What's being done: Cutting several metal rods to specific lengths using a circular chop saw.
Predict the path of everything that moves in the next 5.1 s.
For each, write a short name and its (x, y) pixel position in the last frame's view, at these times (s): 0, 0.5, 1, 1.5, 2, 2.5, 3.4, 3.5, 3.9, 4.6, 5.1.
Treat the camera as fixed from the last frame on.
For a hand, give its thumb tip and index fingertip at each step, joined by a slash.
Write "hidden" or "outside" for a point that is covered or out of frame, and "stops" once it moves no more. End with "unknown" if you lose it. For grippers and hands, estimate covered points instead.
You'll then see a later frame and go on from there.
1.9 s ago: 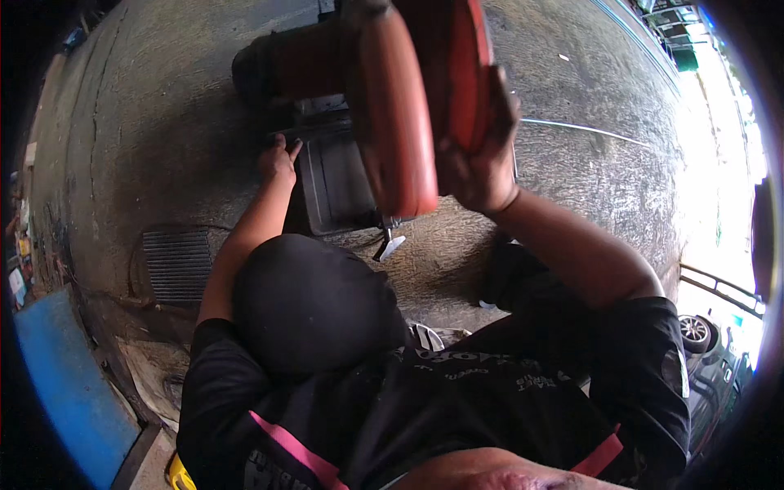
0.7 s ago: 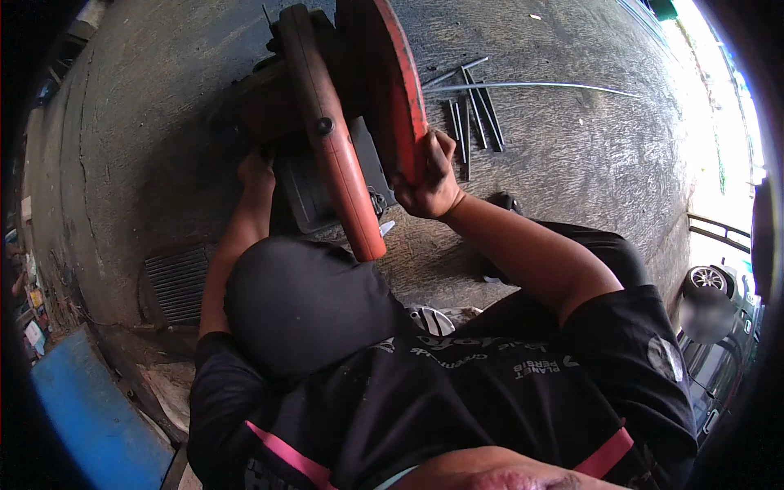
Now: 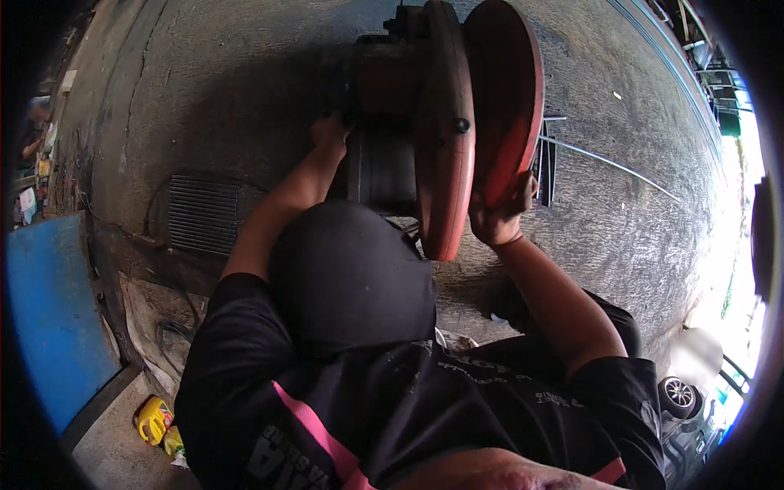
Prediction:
red chop saw: (447, 104) (460, 109) (463, 105) (466, 92) (479, 85) (479, 85) (479, 85) (479, 85) (479, 85) (465, 99) (469, 79)
short dark metal rod: hidden hidden hidden (317, 129) (298, 113) (277, 144) (307, 148) (311, 144) (298, 134) (303, 233) (303, 233)
left hand: (343, 111)/(342, 109) (351, 106)/(354, 109) (330, 123)/(337, 124) (252, 144)/(260, 139) (222, 134)/(237, 128) (270, 138)/(273, 145) (299, 136)/(284, 135) (304, 133)/(288, 133) (302, 140)/(284, 136) (481, 109)/(452, 51) (460, 219)/(518, 195)
right hand: (476, 194)/(522, 174) (486, 194)/(533, 175) (488, 190)/(536, 172) (540, 138)/(563, 107) (326, 126)/(331, 133) (326, 147)/(313, 147) (343, 186)/(353, 183) (347, 187)/(357, 180) (357, 177)/(362, 172) (541, 146)/(541, 144) (414, 253)/(440, 218)

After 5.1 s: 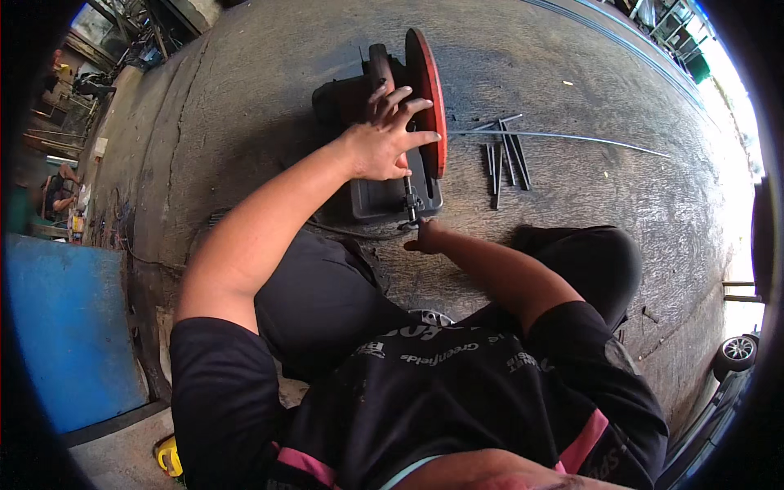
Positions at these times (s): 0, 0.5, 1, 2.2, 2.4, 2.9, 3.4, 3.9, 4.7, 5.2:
red chop saw: (392, 92) (388, 52) (388, 45) (390, 71) (395, 73) (402, 87) (387, 64) stops
metal vise screw handle: (413, 225) (410, 222) (415, 220) (409, 221) (409, 218) (404, 212) (409, 215) (404, 217) (416, 217) (416, 214)
left hand: (404, 173)/(433, 138) (392, 59)/(385, 14) (388, 45)/(377, 3) (394, 44)/(378, 8) (391, 41)/(377, 5) (383, 69)/(356, 43) (395, 220)/(400, 234) (393, 218)/(403, 219) (403, 218)/(414, 216) (411, 224)/(420, 220)
right hand: (404, 249)/(422, 218) (399, 230)/(413, 227) (429, 222)/(442, 220) (419, 249)/(426, 230) (401, 229)/(424, 219) (392, 217)/(411, 219) (398, 218)/(413, 225) (395, 221)/(410, 227) (406, 220)/(422, 229) (412, 222)/(417, 223)

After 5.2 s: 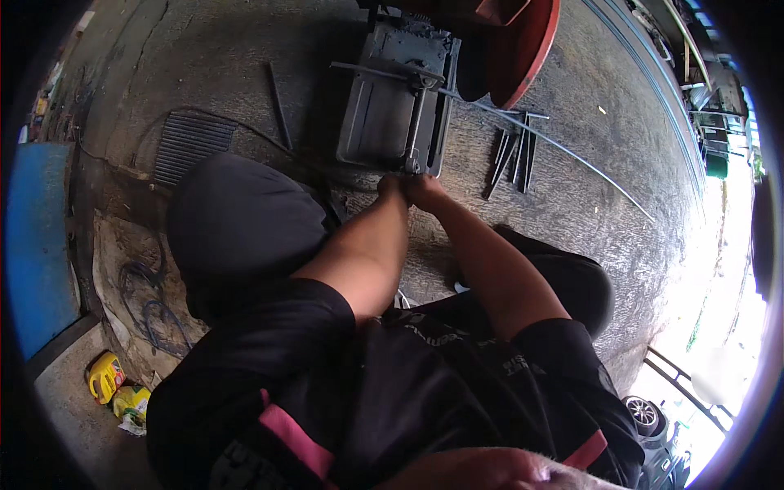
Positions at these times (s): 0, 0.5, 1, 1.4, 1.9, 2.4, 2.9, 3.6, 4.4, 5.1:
red chop saw: (484, 22) (484, 22) (484, 22) (505, 2) (508, 12) (497, 26) (480, 32) (468, 53) (456, 65) (456, 65)
left hand: (394, 179)/(404, 178) (398, 177)/(405, 180) (381, 87)/(370, 102) outside outside (480, 46)/(441, 4) (484, 40)/outside (480, 81)/(471, 84) (455, 106)/(437, 116) (455, 110)/(436, 113)
right hand: (400, 183)/(404, 184) (411, 189)/(415, 184) (527, 72)/(522, 81) (522, 23)/(534, 32) (512, 29)/(562, 14) (491, 69)/(538, 48) (495, 56)/(537, 38) (487, 83)/(526, 63) (469, 108)/(507, 91) (467, 110)/(504, 94)

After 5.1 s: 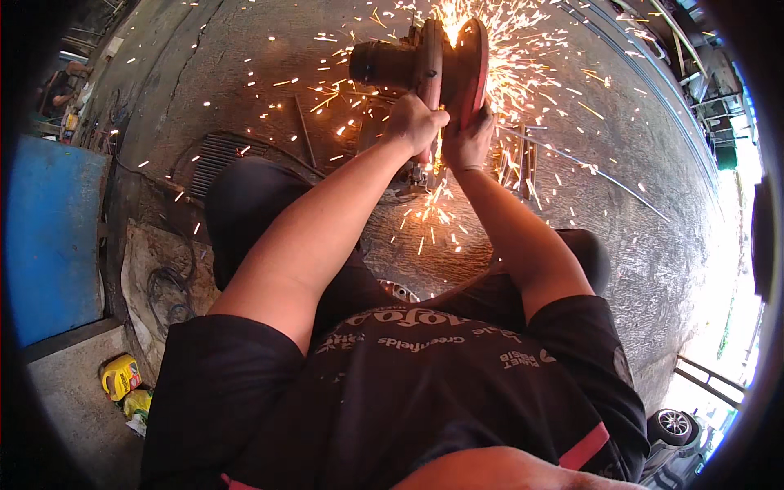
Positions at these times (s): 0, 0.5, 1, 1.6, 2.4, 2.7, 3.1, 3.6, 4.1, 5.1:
left hand: (443, 114)/(430, 121) (442, 117)/(426, 114) (443, 119)/(427, 116) (444, 122)/(428, 126) (440, 124)/(422, 120) (441, 124)/(428, 122) (441, 131)/(428, 126) (439, 135)/(427, 125) (455, 88)/(448, 96) (436, 132)/(426, 124)
right hand: (456, 117)/(484, 98) (456, 120)/(482, 99) (456, 121)/(484, 102) (456, 124)/(483, 104) (453, 124)/(482, 106) (452, 123)/(479, 105) (450, 126)/(481, 112) (450, 133)/(478, 116) (467, 93)/(491, 81) (455, 134)/(478, 117)

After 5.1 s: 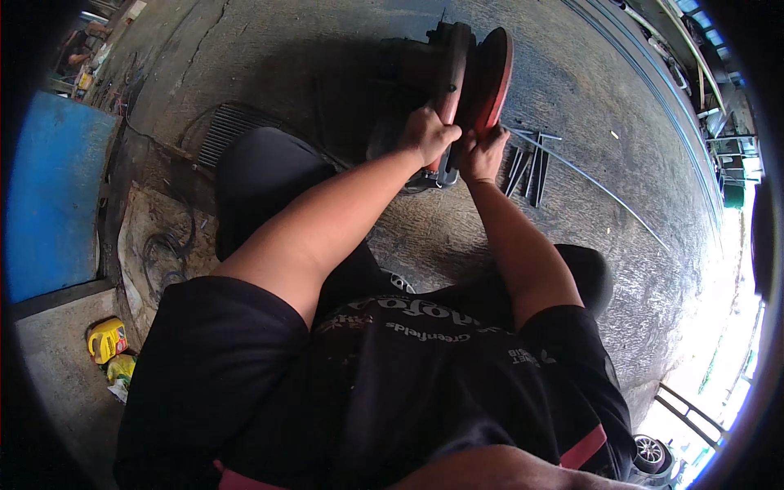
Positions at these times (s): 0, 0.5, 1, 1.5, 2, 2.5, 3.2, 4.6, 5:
red chop saw: (457, 80) (452, 84) (453, 85) (457, 72) (494, 24) (508, 18) (475, 2) (481, 37) (481, 37)
left hand: (453, 127)/(444, 118) (450, 135)/(440, 112) (449, 136)/(441, 114) (459, 116)/(448, 110) outside outside outside (438, 123)/(426, 123) (446, 187)/(425, 178)
right hand: (471, 131)/(496, 118) (466, 137)/(492, 123) (464, 137)/(491, 124) (478, 120)/(499, 110) (525, 9)/(540, 12) outside (563, 24)/(560, 36) (540, 62)/(539, 55) (446, 204)/(464, 211)

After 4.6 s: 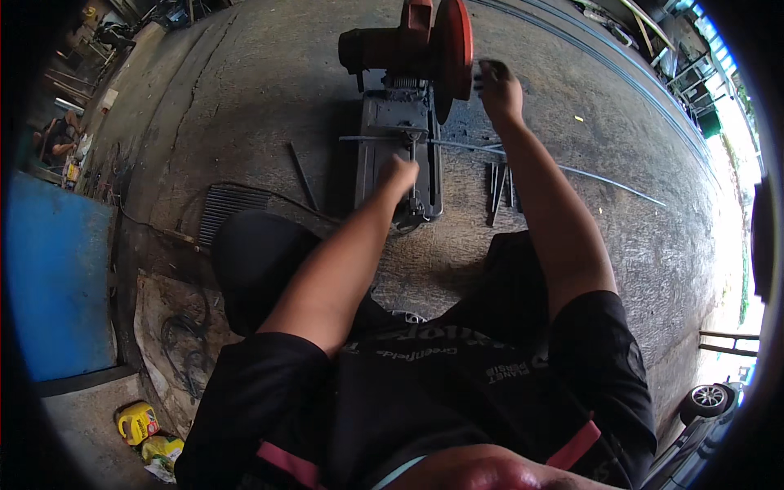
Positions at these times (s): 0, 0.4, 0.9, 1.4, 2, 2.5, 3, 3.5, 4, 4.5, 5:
left hand: (409, 162)/(399, 165) (433, 219)/(412, 217) (408, 222)/(406, 232) (412, 249)/(421, 227) (408, 258)/(422, 241) (408, 250)/(428, 232) (405, 276)/(398, 269) (409, 256)/(423, 232) (383, 281)/(375, 277) (405, 256)/(426, 235) (406, 247)/(403, 227)
right hand: (480, 76)/(478, 70) (438, 235)/(457, 236) (415, 235)/(425, 231) (441, 245)/(445, 249) (444, 246)/(447, 248) (439, 242)/(439, 243) stops

